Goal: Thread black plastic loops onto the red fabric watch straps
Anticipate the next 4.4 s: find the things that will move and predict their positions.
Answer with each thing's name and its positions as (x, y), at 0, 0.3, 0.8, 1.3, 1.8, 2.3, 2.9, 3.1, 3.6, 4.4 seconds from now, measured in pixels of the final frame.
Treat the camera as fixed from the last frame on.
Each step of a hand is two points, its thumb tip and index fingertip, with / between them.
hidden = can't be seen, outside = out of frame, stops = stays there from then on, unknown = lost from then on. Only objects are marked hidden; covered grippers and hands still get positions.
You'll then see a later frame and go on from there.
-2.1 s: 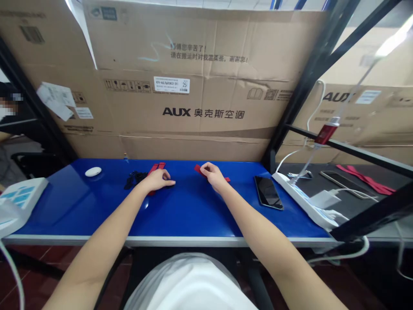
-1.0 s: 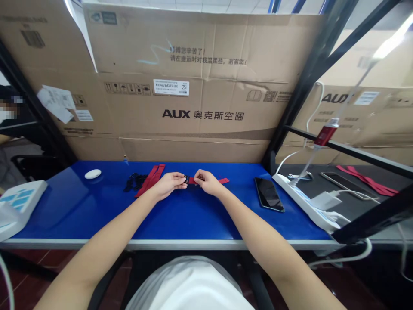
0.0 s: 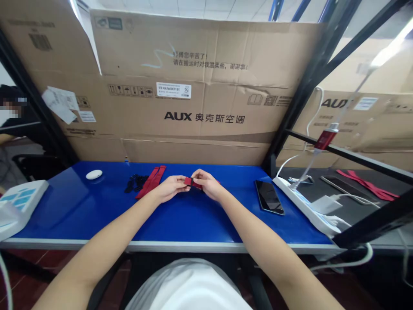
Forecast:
left hand: (190, 184)/(190, 181) (193, 186)/(193, 184) (192, 188)/(192, 185) (194, 185)/(195, 182) (186, 187)/(189, 184) (185, 175)/(182, 175) (190, 178)/(190, 178) (191, 179)/(192, 178) (194, 188)/(196, 183) (191, 186)/(193, 178)
right hand: (194, 181)/(194, 179) (193, 182)/(192, 181) (198, 185)/(198, 186) (192, 182)/(194, 180) (203, 184)/(199, 180) (198, 174)/(195, 174) (190, 183)/(195, 189) (190, 183)/(195, 190) (193, 190)/(196, 193) (191, 183)/(195, 187)

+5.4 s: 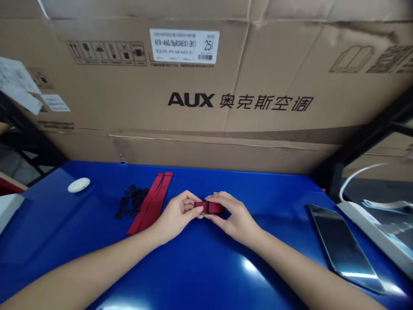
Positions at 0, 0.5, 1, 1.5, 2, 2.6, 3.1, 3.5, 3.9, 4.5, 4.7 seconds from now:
red fabric watch strap: (208, 208) (209, 206) (212, 210) (208, 209) (208, 200) (208, 202) (208, 202) (208, 202) (214, 195) (260, 182) (262, 179)
black plastic buckle: (207, 208) (204, 205) (210, 202) (215, 200) (208, 188) (208, 188) (208, 188) (208, 188) (213, 189) (257, 177) (261, 177)
left hand: (204, 210)/(199, 205) (204, 206)/(199, 203) (205, 210)/(200, 205) (202, 219)/(201, 216) (208, 220)/(214, 206) (198, 208)/(199, 192) (197, 209)/(199, 193) (197, 208)/(198, 192) (187, 207)/(178, 195) (163, 192)/(154, 188) (161, 191)/(153, 186)
right hand: (208, 216)/(205, 202) (206, 213)/(205, 202) (214, 216)/(211, 208) (216, 209)/(212, 196) (221, 208)/(219, 190) (221, 210)/(218, 191) (221, 210)/(219, 191) (222, 210)/(219, 191) (220, 225)/(208, 208) (256, 193)/(255, 190) (247, 200)/(247, 187)

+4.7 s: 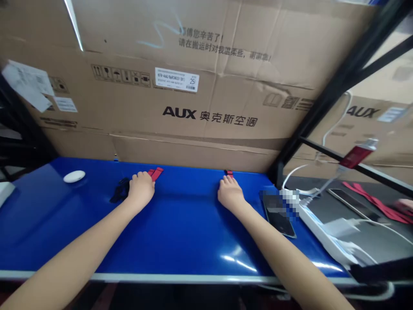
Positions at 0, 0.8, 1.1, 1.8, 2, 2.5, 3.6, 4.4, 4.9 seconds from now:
red fabric watch strap: (152, 174) (176, 188) (186, 194) (200, 197) (200, 196) (194, 196) (198, 186) (191, 194) (186, 192)
black plastic loop: hidden hidden hidden hidden (170, 187) (178, 194) hidden hidden hidden
left hand: (152, 183)/(145, 180) (179, 194)/(182, 194) (165, 180)/(164, 182) (143, 180)/(139, 178) (172, 188)/(171, 184) (179, 193)/(179, 188) (133, 193)/(130, 191) (185, 194)/(185, 189) (186, 194)/(185, 188)
right hand: (220, 191)/(221, 182) (189, 197)/(185, 187) (205, 194)/(201, 195) (187, 198)/(186, 195) (186, 194)/(186, 197) (187, 195)/(188, 198) (195, 185)/(198, 187) (191, 193)/(191, 195) (191, 190)/(191, 187)

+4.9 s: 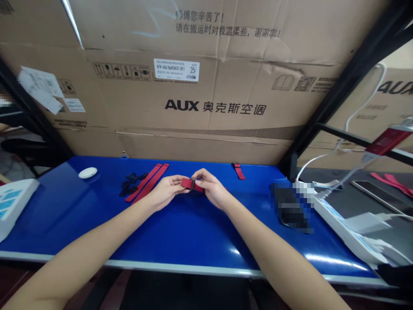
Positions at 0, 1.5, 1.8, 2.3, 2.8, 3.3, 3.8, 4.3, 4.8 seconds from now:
red fabric watch strap: (190, 184) (192, 179) (191, 179) (191, 185) (191, 190) (193, 196) (187, 188) (189, 185) (195, 185)
left hand: (190, 186)/(190, 180) (180, 181)/(181, 177) (178, 178)/(175, 178) (188, 180)/(185, 178) (193, 192)/(195, 186) (196, 198)/(198, 195) (193, 197)/(193, 186) (192, 191)/(184, 182) (189, 185)/(183, 182)
right hand: (196, 182)/(195, 179) (207, 182)/(209, 182) (204, 179)/(204, 177) (193, 186)/(195, 191) (194, 194)/(197, 199) (195, 201)/(199, 204) (192, 191)/(195, 190) (190, 191)/(189, 181) (191, 191)/(191, 180)

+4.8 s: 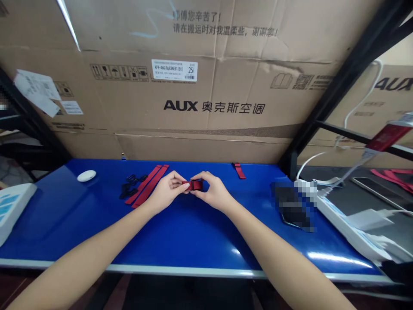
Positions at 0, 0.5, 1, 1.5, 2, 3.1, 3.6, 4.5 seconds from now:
red fabric watch strap: (196, 185) (194, 188) (197, 182) (195, 183) (195, 182) (194, 181) (227, 170) (229, 172)
black plastic buckle: (192, 185) (204, 185) (198, 176) (195, 173) (195, 172) (194, 172) (226, 164) (228, 165)
red fabric watch strap: hidden hidden hidden hidden hidden hidden (157, 171) (194, 185)
left hand: (190, 186)/(184, 182) (188, 190)/(188, 187) (197, 197)/(201, 191) (197, 195)/(199, 181) (191, 192)/(187, 178) (163, 182)/(154, 178) (149, 181)/(150, 181) (140, 168)/(135, 170)
right hand: (192, 192)/(192, 181) (203, 192)/(198, 181) (206, 186)/(206, 177) (201, 191)/(204, 175) (199, 192)/(203, 176) (195, 194)/(190, 181) (224, 179)/(223, 173) (217, 186)/(213, 184)

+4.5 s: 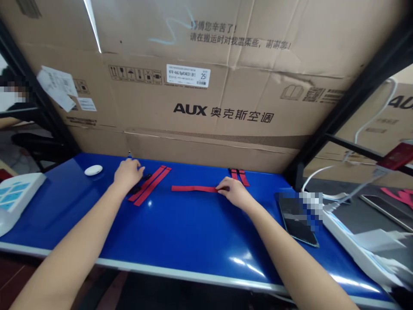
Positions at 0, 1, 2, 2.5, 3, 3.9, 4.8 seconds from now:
red fabric watch strap: (197, 189) (206, 195) (201, 190) (200, 189) (214, 184) (200, 195) (200, 196)
black plastic loop: hidden (161, 174) (193, 182) hidden hidden hidden hidden
left hand: (145, 167)/(140, 168) (162, 173)/(161, 170) (192, 187)/(190, 188) (198, 194)/(198, 196) unknown
right hand: (220, 191)/(216, 189) (191, 201)/(191, 194) (201, 185)/(203, 188) (202, 185)/(202, 185) (213, 179)/(214, 183) (200, 193)/(202, 197) (201, 195)/(204, 198)

